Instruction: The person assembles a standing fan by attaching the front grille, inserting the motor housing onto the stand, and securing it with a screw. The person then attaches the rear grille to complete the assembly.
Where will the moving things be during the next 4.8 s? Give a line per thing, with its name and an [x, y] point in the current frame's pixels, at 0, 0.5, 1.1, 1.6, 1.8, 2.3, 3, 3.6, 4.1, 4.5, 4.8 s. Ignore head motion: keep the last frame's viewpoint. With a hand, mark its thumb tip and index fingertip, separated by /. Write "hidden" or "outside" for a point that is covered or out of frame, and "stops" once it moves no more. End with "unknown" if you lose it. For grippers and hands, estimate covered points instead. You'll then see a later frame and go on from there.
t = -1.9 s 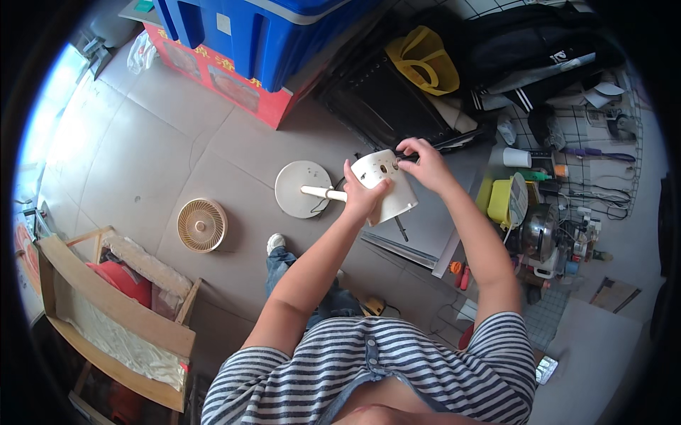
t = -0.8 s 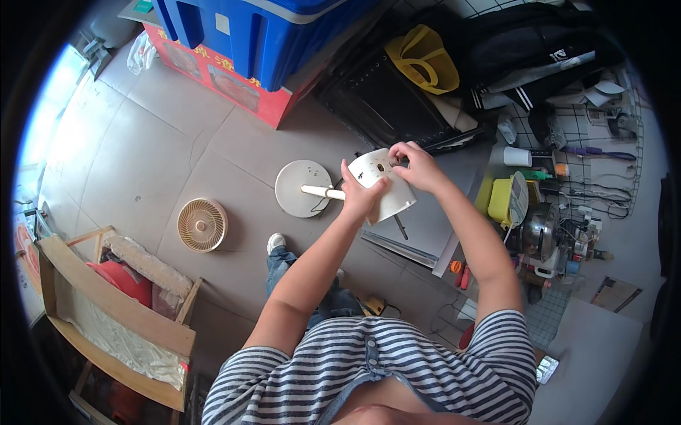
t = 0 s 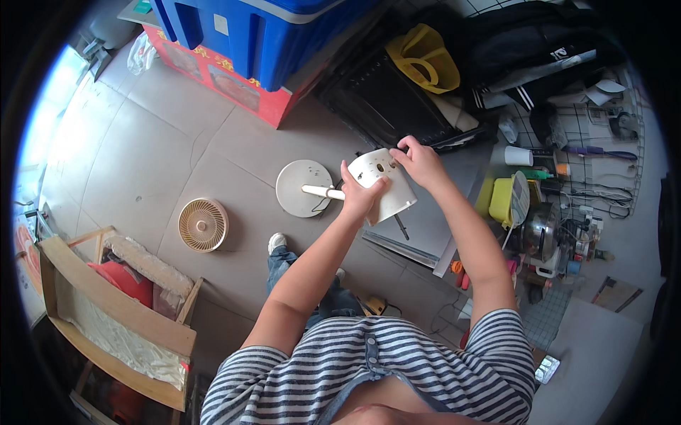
right hand: [395, 156]/[399, 156] [395, 162]/[395, 159] [388, 159]/[393, 156] [393, 161]/[396, 159] [388, 161]/[393, 157] [394, 161]/[394, 158] [391, 159]/[397, 159] [397, 164]/[404, 161] [405, 171]/[402, 167] [404, 171]/[399, 166] [399, 163]/[405, 159]

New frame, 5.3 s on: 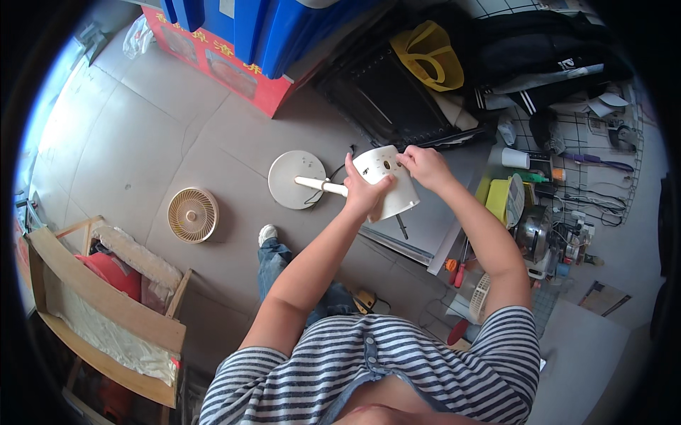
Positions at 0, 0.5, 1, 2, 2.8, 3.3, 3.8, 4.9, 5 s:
cream standing fan with motor housing: [388, 182] [386, 180] [386, 181] [386, 180] [385, 182] [384, 184] [384, 182] [359, 169] [358, 169]
left hand: [390, 179]/[345, 155] [386, 178]/[343, 158] [388, 176]/[344, 156] [386, 177]/[344, 156] [386, 180]/[344, 158] [384, 180]/[343, 158] [384, 177]/[345, 154] [354, 153]/[344, 144] [354, 153]/[339, 141]
right hand: [400, 160]/[406, 158] [394, 160]/[399, 154] [396, 165]/[400, 159] [402, 163]/[401, 153] [393, 160]/[398, 157] [394, 159]/[401, 157] [396, 156]/[398, 154] [381, 197]/[377, 193] [380, 194]/[377, 191]

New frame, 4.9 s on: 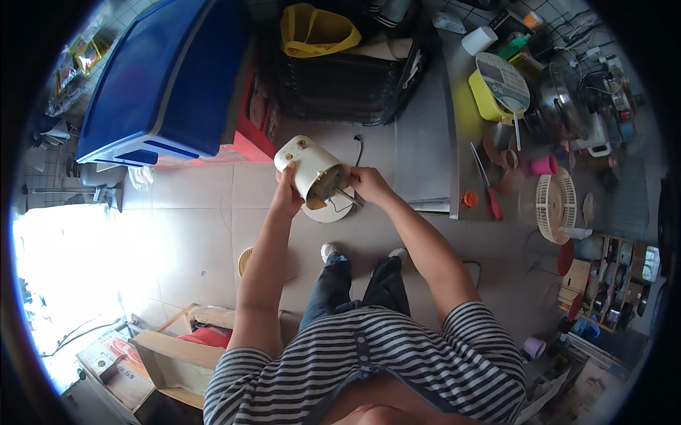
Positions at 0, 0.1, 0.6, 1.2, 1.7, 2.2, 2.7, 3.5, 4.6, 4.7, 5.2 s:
cream standing fan with motor housing: [311, 170] [310, 170] [295, 169] [295, 164] [298, 161] [299, 160] [302, 161] [301, 159] [303, 158] [309, 161] [308, 166]
left hand: [291, 164]/[293, 158] [289, 164]/[286, 159] [276, 166]/[263, 168] [275, 162]/[271, 152] [280, 163]/[269, 151] [281, 162]/[266, 152] [305, 209]/[256, 154] [304, 195]/[257, 147] [297, 191]/[256, 142] [299, 198]/[260, 145] [301, 204]/[256, 150]
right hand: [347, 179]/[345, 177] [345, 176]/[345, 175] [329, 172]/[327, 173] [332, 173]/[332, 174] [333, 171]/[329, 168] [334, 171]/[333, 170] [336, 168]/[334, 166] [332, 152]/[329, 149] [333, 155]/[330, 152] [335, 156]/[333, 154] [332, 161]/[333, 161]

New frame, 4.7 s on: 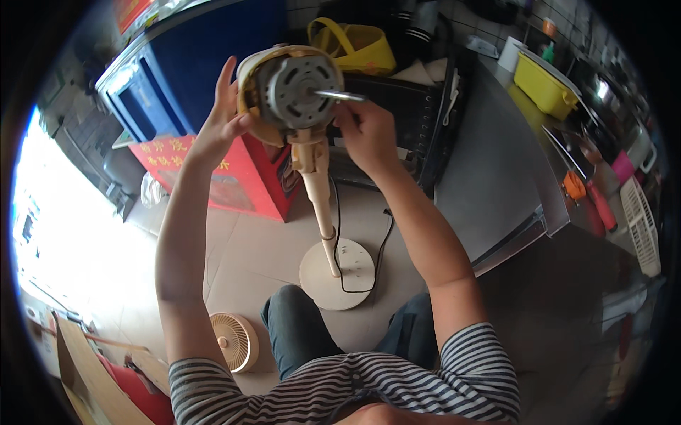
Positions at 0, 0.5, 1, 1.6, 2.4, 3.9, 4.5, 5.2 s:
cream standing fan with motor housing: [291, 91] [285, 93] [284, 91] [287, 90] [283, 91] [259, 89] [284, 102] [277, 112]
left hand: [248, 120]/[232, 62] [243, 123]/[226, 68] [247, 118]/[226, 65] [254, 112]/[225, 67] [238, 116]/[222, 66] [199, 108]/[215, 82] [247, 122]/[220, 84] [234, 130]/[223, 109]
right hand: [338, 107]/[336, 108] [331, 108]/[333, 113] [334, 105]/[331, 107] [335, 104]/[334, 110] [330, 111]/[328, 112] [313, 118]/[309, 117] [328, 135]/[323, 128] [330, 140]/[330, 131]

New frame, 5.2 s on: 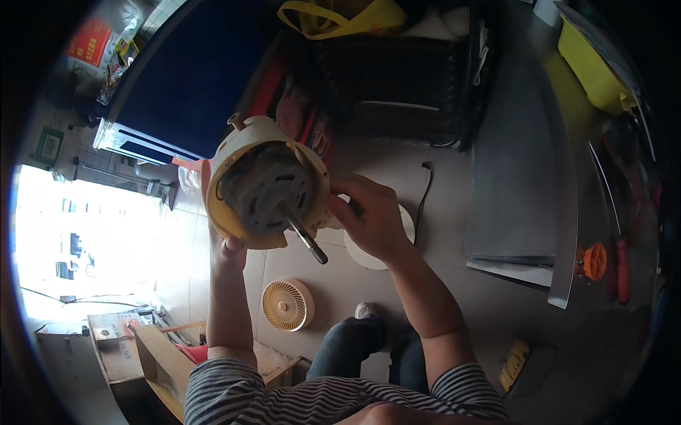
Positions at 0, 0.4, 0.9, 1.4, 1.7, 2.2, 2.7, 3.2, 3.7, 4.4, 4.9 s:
cream standing fan with motor housing: [265, 183] [272, 184] [274, 184] [302, 187] [308, 194] [323, 223] [326, 231] [328, 241] [346, 248] [366, 262] [356, 256]
small brown fan knob: hidden hidden hidden hidden hidden [273, 147] [265, 159] [264, 157] [282, 157] [292, 165] [287, 165]
left hand: [231, 242]/[218, 172] [238, 247]/[220, 165] [247, 255]/[219, 165] [288, 260]/[235, 176] [290, 272]/[238, 180] [296, 289]/[238, 190] [256, 197]/[300, 170] [257, 204]/[303, 185] [270, 208]/[315, 196] [296, 226]/[324, 205] [281, 215]/[325, 203]
right hand: [325, 202]/[324, 189] [328, 202]/[326, 192] [332, 207]/[331, 196] [348, 222]/[346, 218] [313, 131]/[310, 122] [274, 157]/[277, 138] [268, 167]/[270, 155] [265, 174]/[267, 163] [284, 175]/[285, 166] [292, 186]/[296, 174] [287, 184]/[286, 174]

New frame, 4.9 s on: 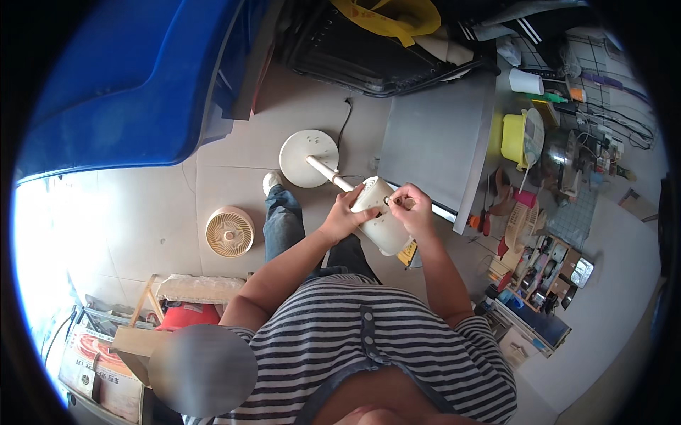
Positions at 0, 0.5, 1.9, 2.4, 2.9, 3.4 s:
cream standing fan with motor housing: [382, 216] [379, 210] [385, 206] [373, 193] [381, 200] [381, 200]
small brown fan knob: [404, 202] hidden hidden [441, 209] [471, 233] [476, 219]
left hand: [375, 213]/[365, 188] [372, 204]/[361, 182] [384, 212]/[348, 173] [353, 181]/[331, 161] [393, 240]/[378, 219] [440, 232]/[435, 222]
right hand: [388, 201]/[392, 199] [391, 195]/[393, 186] [393, 198]/[395, 186] [430, 205]/[432, 189] [466, 232]/[474, 228] [475, 224]/[485, 221]

